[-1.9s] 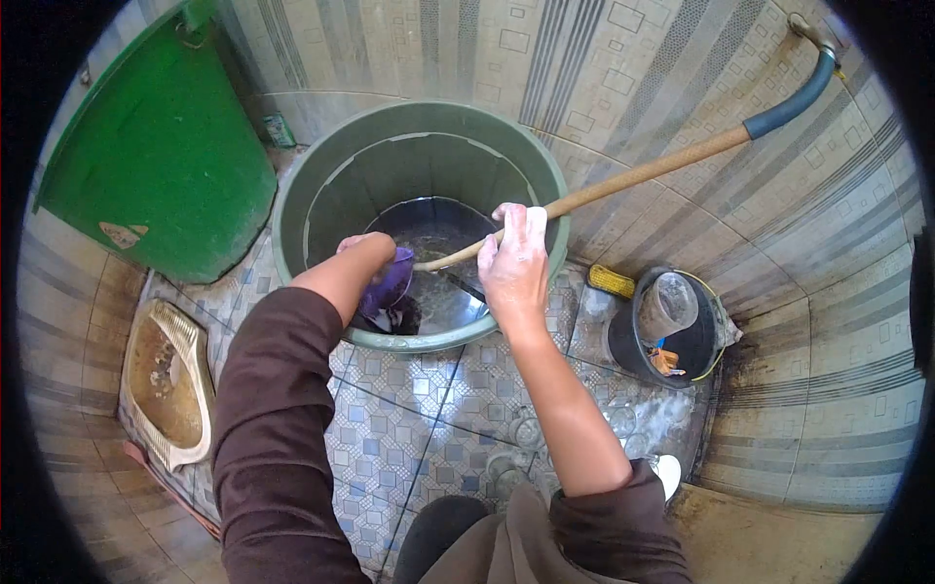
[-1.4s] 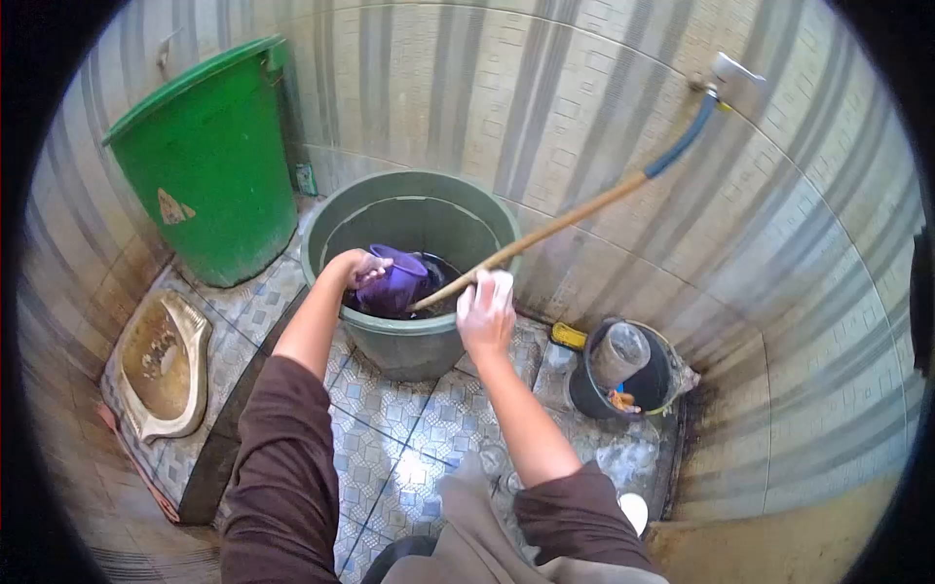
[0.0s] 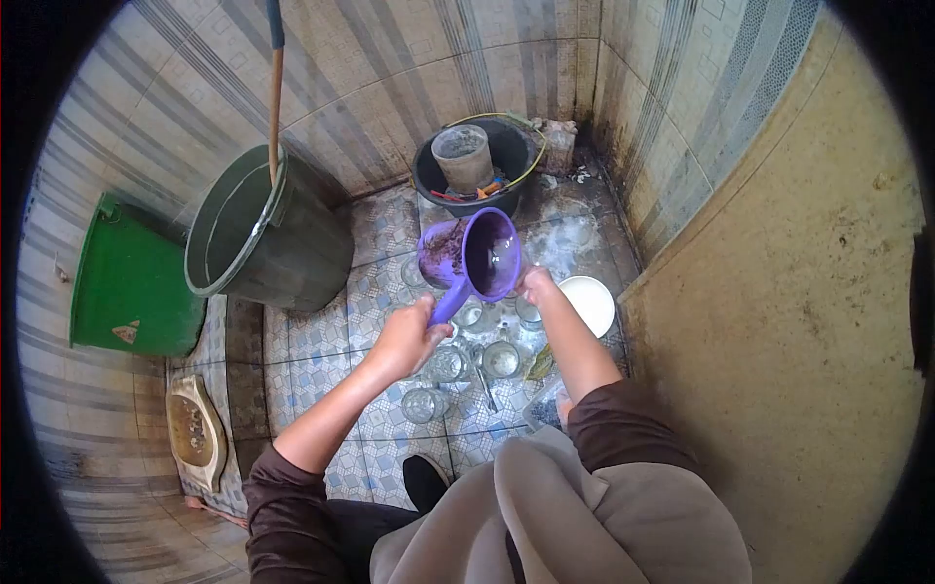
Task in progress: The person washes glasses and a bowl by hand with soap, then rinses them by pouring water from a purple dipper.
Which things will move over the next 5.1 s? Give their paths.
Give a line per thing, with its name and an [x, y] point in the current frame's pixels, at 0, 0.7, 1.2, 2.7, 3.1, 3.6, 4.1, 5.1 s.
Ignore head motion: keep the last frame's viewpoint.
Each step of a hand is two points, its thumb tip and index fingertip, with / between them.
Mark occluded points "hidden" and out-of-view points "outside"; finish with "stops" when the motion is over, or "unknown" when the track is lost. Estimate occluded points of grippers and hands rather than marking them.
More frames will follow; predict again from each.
purple plastic dipper: [470, 255] [473, 254] [467, 219] [231, 189] [242, 236] [223, 252] [205, 183] [477, 286]
clear glass mug: hidden hidden hidden [399, 323] [399, 323] [399, 323] [399, 323] [460, 313]
left hand: [450, 330]/[431, 319] [447, 340]/[430, 327] [447, 301]/[443, 298] [262, 246]/[254, 219] [216, 252]/[213, 253] [212, 257]/[206, 254] [283, 251]/[266, 247] [480, 324]/[454, 295]
right hand: [517, 266]/[508, 263] [509, 263]/[499, 269] [462, 271]/[439, 267] [272, 229]/[279, 211] [258, 239]/[265, 235] [241, 241]/[247, 248] [252, 165]/[261, 174] [501, 336]/[516, 327]

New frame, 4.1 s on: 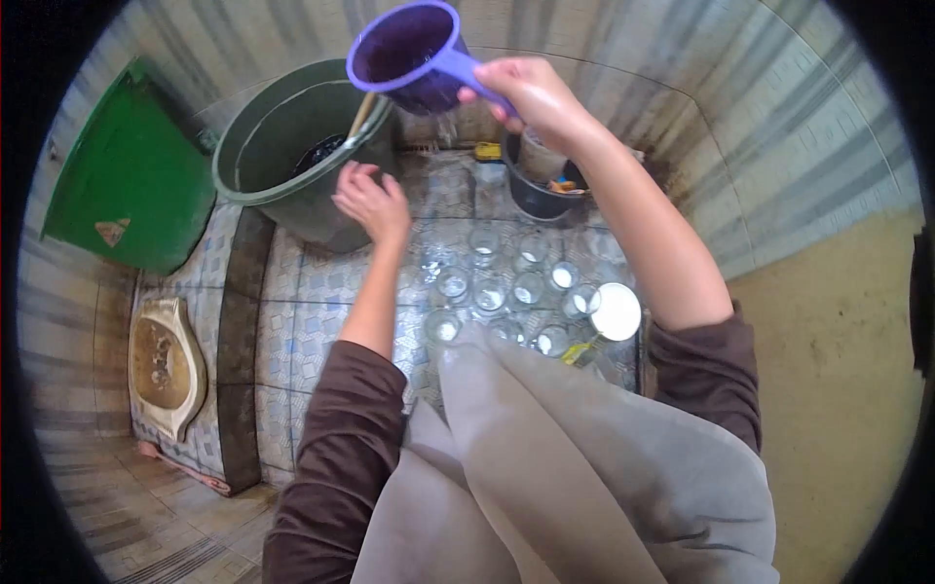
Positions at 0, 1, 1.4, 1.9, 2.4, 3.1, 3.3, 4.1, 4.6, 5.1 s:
purple plastic dipper: [413, 58] [591, 275] [610, 261] [619, 252] [618, 237] [628, 197] [525, 145] [305, 181] [277, 123] [452, 78]
clear glass mug: [527, 289] [540, 291] [554, 287] [552, 276] [555, 280] [561, 273] [503, 272] [336, 253] [363, 263] [462, 243]
left hand: [388, 178]/[372, 166] [538, 305]/[520, 272] [539, 275]/[525, 246] [530, 239]/[552, 244] [534, 238]/[551, 246] [551, 243]/[546, 240] [495, 227]/[511, 253] [336, 230]/[369, 236] [355, 241]/[392, 244] [473, 215]/[486, 231]
right hand: [481, 76]/[472, 89] [607, 320]/[619, 316] [634, 309]/[643, 302] [639, 312]/[651, 307] [637, 305]/[648, 300] [645, 280]/[655, 272] [584, 205]/[594, 195] [340, 165]/[340, 167] [315, 103]/[314, 116] [562, 95]/[555, 99]

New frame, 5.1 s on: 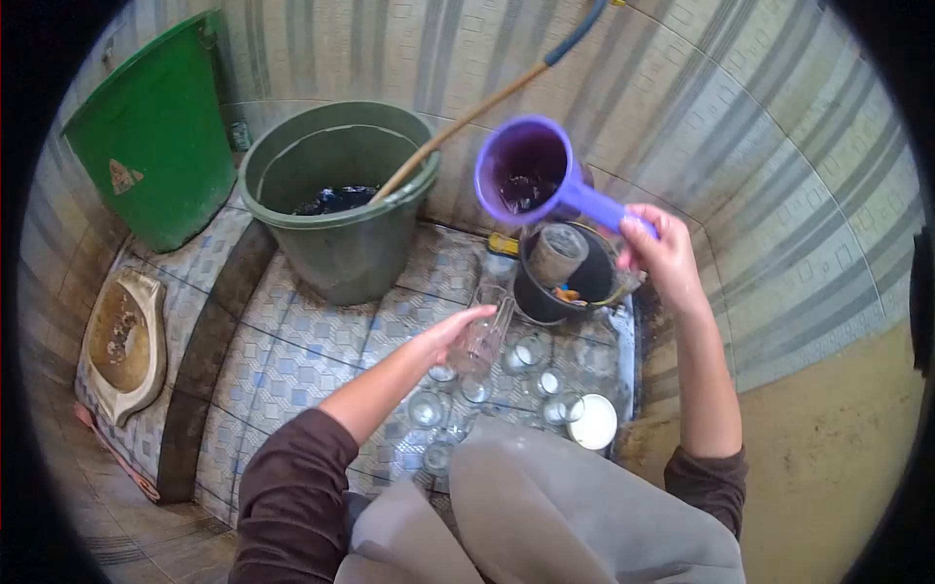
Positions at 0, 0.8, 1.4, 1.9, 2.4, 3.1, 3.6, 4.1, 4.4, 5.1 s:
purple plastic dipper: [529, 174] [652, 340] [657, 328] [577, 250] [309, 186] [292, 197] [382, 145] [552, 307] [602, 368] [654, 368]
clear glass mug: [481, 334] [552, 354] [547, 375] [470, 381] [246, 381] [221, 413] [226, 405] stops
clear glass mug: [427, 410] [427, 410] [427, 410] [427, 410] [427, 410] [427, 410] [427, 410] [421, 407] [496, 378] [534, 363]
left hand: [494, 309]/[498, 327] [560, 330]/[570, 340] [563, 371]/[545, 342] [481, 352]/[479, 363] [263, 383]/[229, 376] [235, 403]/[206, 415] [394, 418]/[386, 379] [434, 426]/[415, 394] [498, 406]/[488, 363] [523, 333]/[547, 346]
right hand: [625, 220]/[615, 221] [680, 397]/[679, 390] [668, 404]/[671, 398] [620, 378]/[601, 341] [336, 196]/[345, 192] [313, 180]/[313, 194] [469, 111]/[448, 122] [621, 341]/[608, 340] [632, 412]/[630, 408] [669, 424]/[667, 420]

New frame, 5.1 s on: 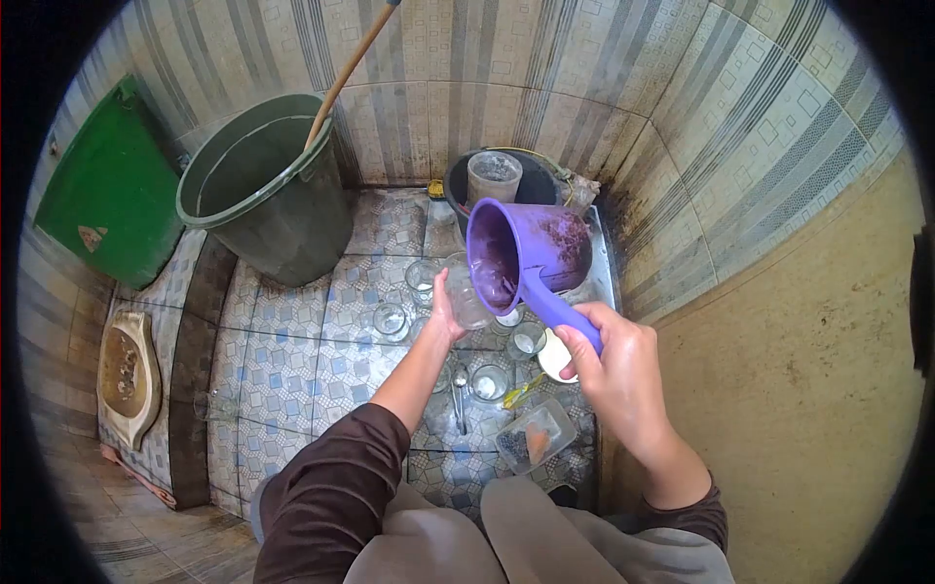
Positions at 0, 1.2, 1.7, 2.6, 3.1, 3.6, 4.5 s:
purple plastic dipper: [527, 257] [530, 149] [267, 103] [259, 215] [222, 185] [294, 115] [512, 260]
clear glass mug: [467, 295] [480, 306] [352, 322] [221, 271] [240, 273] [355, 270] [464, 282]
left hand: [444, 265]/[480, 275] [486, 301]/[477, 298] [364, 293]/[387, 304] [263, 275]/[264, 264] [285, 271]/[291, 261] [410, 288]/[388, 247] [474, 262]/[499, 271]
right hand: [569, 329]/[571, 325] [587, 278]/[592, 270] [317, 138]/[325, 141] [279, 214]/[284, 213] [251, 144]/[254, 162] [368, 65]/[395, 85] [570, 287]/[593, 308]

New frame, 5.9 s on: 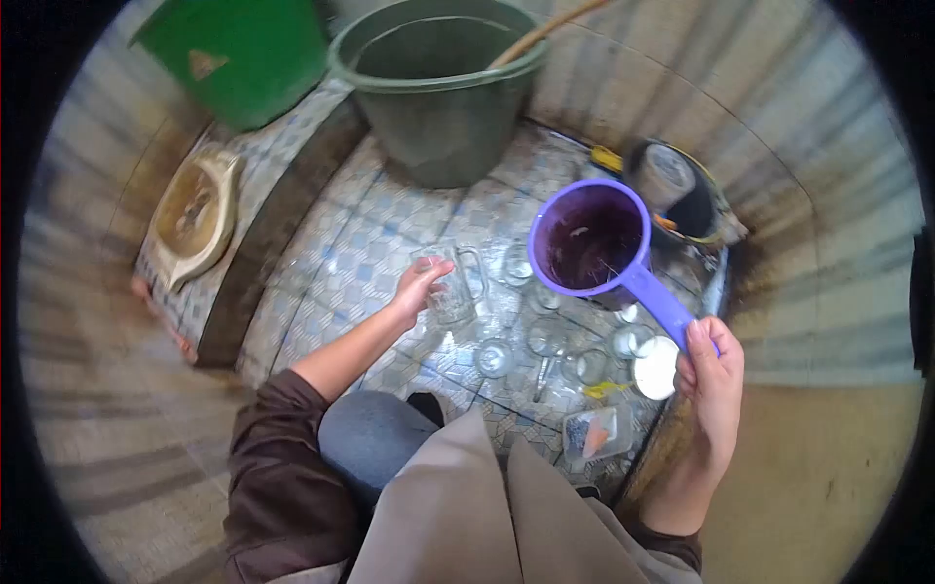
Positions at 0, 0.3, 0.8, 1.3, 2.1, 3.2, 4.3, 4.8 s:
purple plastic dipper: [592, 244] [513, 237] [500, 234] [540, 288] [669, 240] [414, 77] [599, 10] [723, 239]
clear glass mug: [449, 288] [317, 314] [287, 314] stops
clear glass mug: [494, 358] [494, 358] [494, 358] [492, 357] [550, 296] [436, 167] [572, 205] [624, 260]
left hand: [453, 266]/[449, 267] [336, 312]/[306, 311] [300, 310]/[270, 318] [477, 377]/[476, 330] [549, 328]/[552, 277] [423, 129]/[453, 155] [588, 176]/[591, 201] [617, 228]/[636, 255]
right hand: [694, 322]/[696, 346] [629, 301]/[633, 322] [600, 295]/[610, 314] [591, 349]/[614, 349] [687, 376]/[707, 384] [428, 77]/[432, 80] [682, 54]/[682, 66] [732, 313]/[744, 309]

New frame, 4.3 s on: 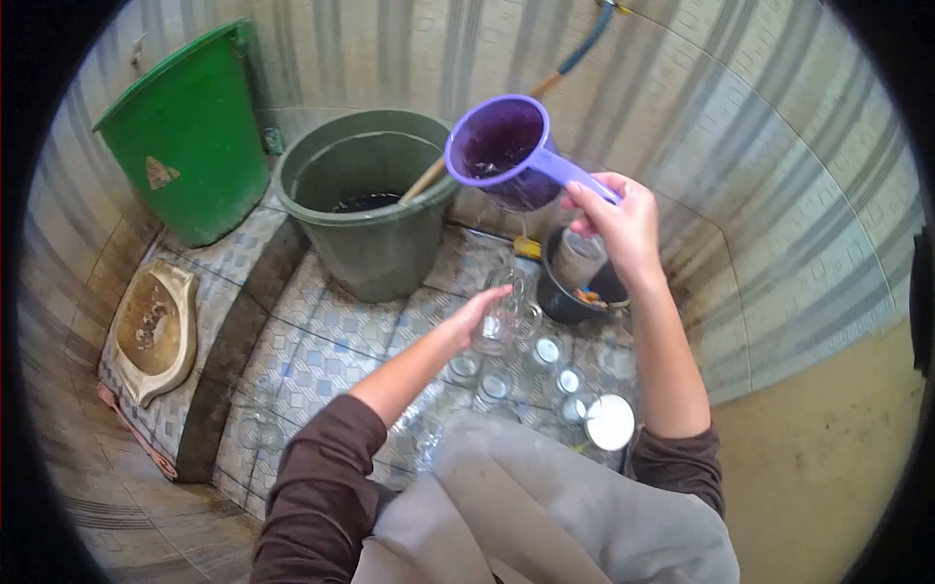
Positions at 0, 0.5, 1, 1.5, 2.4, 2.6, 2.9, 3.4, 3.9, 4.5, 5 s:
purple plastic dipper: [507, 153] [631, 313] [633, 330] [634, 332] [647, 314] [658, 311] [659, 321] [524, 289] [373, 139] [350, 167] hidden
clear glass mug: [501, 311] [562, 345] [553, 350] [559, 358] [583, 348] [579, 366] [574, 381] [431, 371] [284, 420] [275, 408] hidden
left hand: [511, 285]/[517, 303] [544, 318]/[565, 336] [535, 318]/[563, 334] [543, 327]/[567, 338] [580, 370]/[571, 324] [586, 374]/[560, 314] [567, 344]/[585, 366] [441, 369]/[391, 332] [305, 417]/[268, 422] [285, 391]/[251, 388] [635, 21]/outside
right hand: [575, 182]/[577, 187] [651, 367]/[662, 360] [652, 388]/[663, 381] [651, 398]/[665, 390] [663, 406]/[674, 396] [669, 402]/[680, 393] [668, 399]/[681, 390] [582, 370]/[592, 365] [402, 200]/[416, 196] [366, 198]/[380, 188] [384, 193]/[398, 189]

